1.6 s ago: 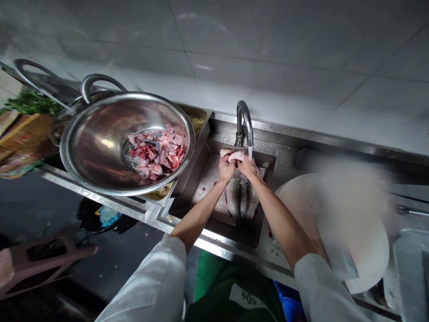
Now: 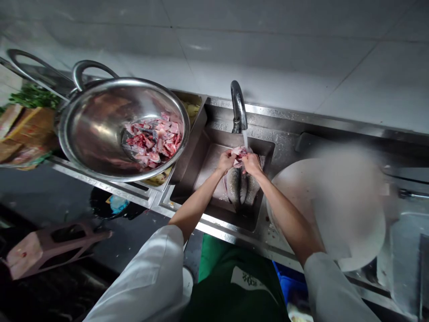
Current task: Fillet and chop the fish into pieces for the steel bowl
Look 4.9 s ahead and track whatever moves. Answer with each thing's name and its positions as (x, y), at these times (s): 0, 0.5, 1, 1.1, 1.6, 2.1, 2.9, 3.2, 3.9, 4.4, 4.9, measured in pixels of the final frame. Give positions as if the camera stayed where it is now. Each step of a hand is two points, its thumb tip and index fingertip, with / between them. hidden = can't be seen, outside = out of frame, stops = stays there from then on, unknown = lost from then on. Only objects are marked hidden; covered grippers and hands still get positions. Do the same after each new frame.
fish head: (239, 156) (239, 158) (236, 158) (238, 159) (239, 166) (252, 168) (304, 205) (296, 202) (296, 200) (302, 206) (309, 215)
steel cleaver: (330, 230) (330, 230) (330, 230) (330, 230) (330, 230) (330, 230) (364, 244) (380, 249) (370, 231) (383, 213) (368, 240)
left hand: (238, 154)/(237, 155) (236, 160)/(236, 159) (235, 154)/(234, 155) (238, 158)/(236, 158) (245, 167)/(238, 168) (250, 172)/(250, 168) (291, 214)/(293, 208) (294, 204)/(288, 185) (287, 198)/(303, 185) (273, 182)/(273, 182) (300, 220)/(315, 211)
right hand: (243, 157)/(240, 160) (234, 170)/(235, 168) (240, 163)/(242, 151) (238, 155)/(238, 150) (241, 151)/(240, 151) (253, 158)/(252, 161) (337, 256)/(336, 244) (349, 255)/(344, 249) (341, 239)/(340, 227) (328, 218)/(321, 212) (336, 243)/(333, 236)

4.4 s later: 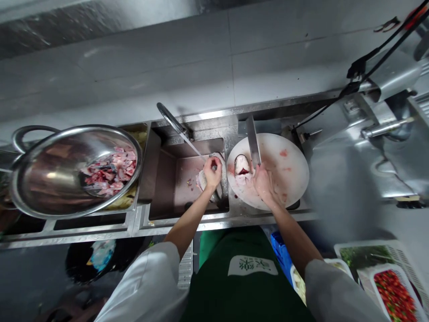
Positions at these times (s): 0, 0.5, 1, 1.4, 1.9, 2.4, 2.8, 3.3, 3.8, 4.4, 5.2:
fish head: (243, 169) (251, 173) (255, 169) (256, 173) (254, 175) (253, 178) (255, 180) (251, 176) stops
steel cleaver: (253, 143) (273, 167) (282, 168) (272, 173) (260, 162) (255, 161) (261, 172) (259, 173) (262, 174) (262, 171) (248, 160)
left hand: (216, 161)/(218, 162) (251, 181)/(257, 170) (251, 178)/(257, 171) (253, 169)/(254, 164) (249, 169)/(249, 169) (249, 169)/(252, 168) (252, 171)/(254, 171) unknown
right hand: (258, 168)/(258, 168) (277, 185)/(278, 182) (285, 187)/(283, 186) (277, 193)/(274, 190) (271, 184)/(272, 183) (269, 181)/(271, 183) (276, 191)/(277, 193) (269, 192)/(271, 192) (268, 189)/(269, 188) (271, 188)/(264, 184) (264, 178)/(259, 178)

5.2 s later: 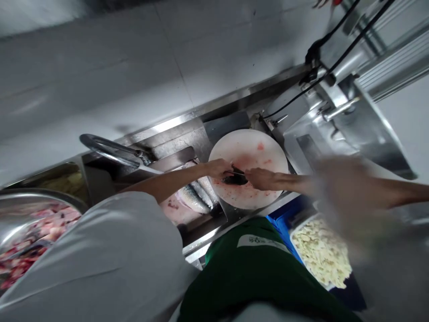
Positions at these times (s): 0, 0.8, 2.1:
steel cleaver: (237, 173) (248, 177) (253, 192)
right hand: (255, 181)/(250, 181) (258, 181)/(258, 184) (269, 199)/(264, 196)

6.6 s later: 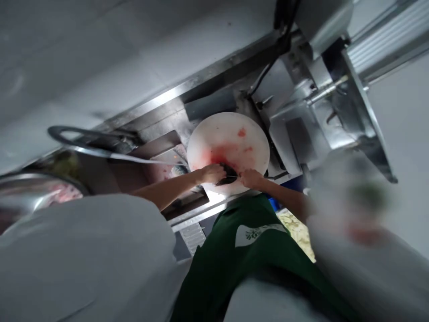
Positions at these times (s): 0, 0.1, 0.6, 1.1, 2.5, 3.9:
fish head: (227, 174) (227, 174) (227, 174) (227, 174) (219, 178) (225, 176)
steel cleaver: (231, 176) (237, 172) (229, 174) (228, 178) (225, 168) (225, 166)
left hand: (223, 178)/(220, 180) (223, 178)/(221, 179) (223, 176)/(216, 176) (222, 178)/(219, 179) (213, 179)/(220, 181) (222, 180)/(216, 177)

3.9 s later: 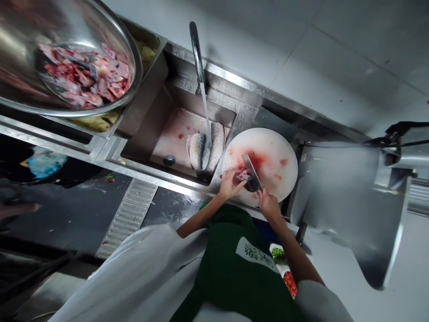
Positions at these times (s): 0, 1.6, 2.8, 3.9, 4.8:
fish head: (247, 180) (253, 173) (251, 177) (281, 171) (281, 171)
steel cleaver: (253, 173) (256, 171) (256, 166) (252, 176) (268, 172)
left hand: (243, 180)/(240, 173) (247, 158)/(244, 158) (252, 173)/(252, 175) (247, 163)/(244, 164) (252, 154)/(250, 156)
right hand: (260, 193)/(261, 194) (262, 176)/(270, 163) (255, 186)/(253, 186) (257, 189)/(256, 188) (276, 183)/(273, 181)

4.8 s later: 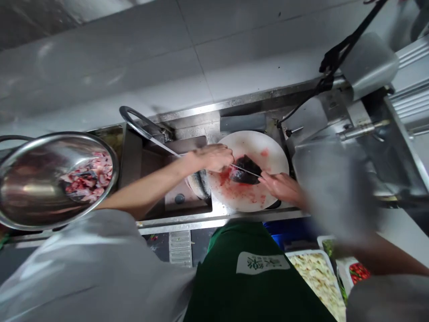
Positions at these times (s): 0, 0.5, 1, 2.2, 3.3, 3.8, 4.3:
fish head: (245, 170) (245, 170) (245, 170) (230, 182) (233, 134) (228, 169) (222, 175)
steel cleaver: (245, 170) (237, 164) (244, 166) (235, 160) (251, 66) (236, 147) (231, 148)
left hand: (221, 162)/(221, 166) (222, 162)/(222, 166) (221, 159)/(220, 161) (229, 177)/(228, 178) (201, 235)/(202, 234) (208, 300)/(211, 300) unknown
right hand: (256, 176)/(257, 175) (250, 171)/(249, 170) (254, 171)/(255, 171) (245, 180)/(244, 179) (264, 166)/(267, 156) (242, 166)/(247, 170) (236, 168)/(245, 173)

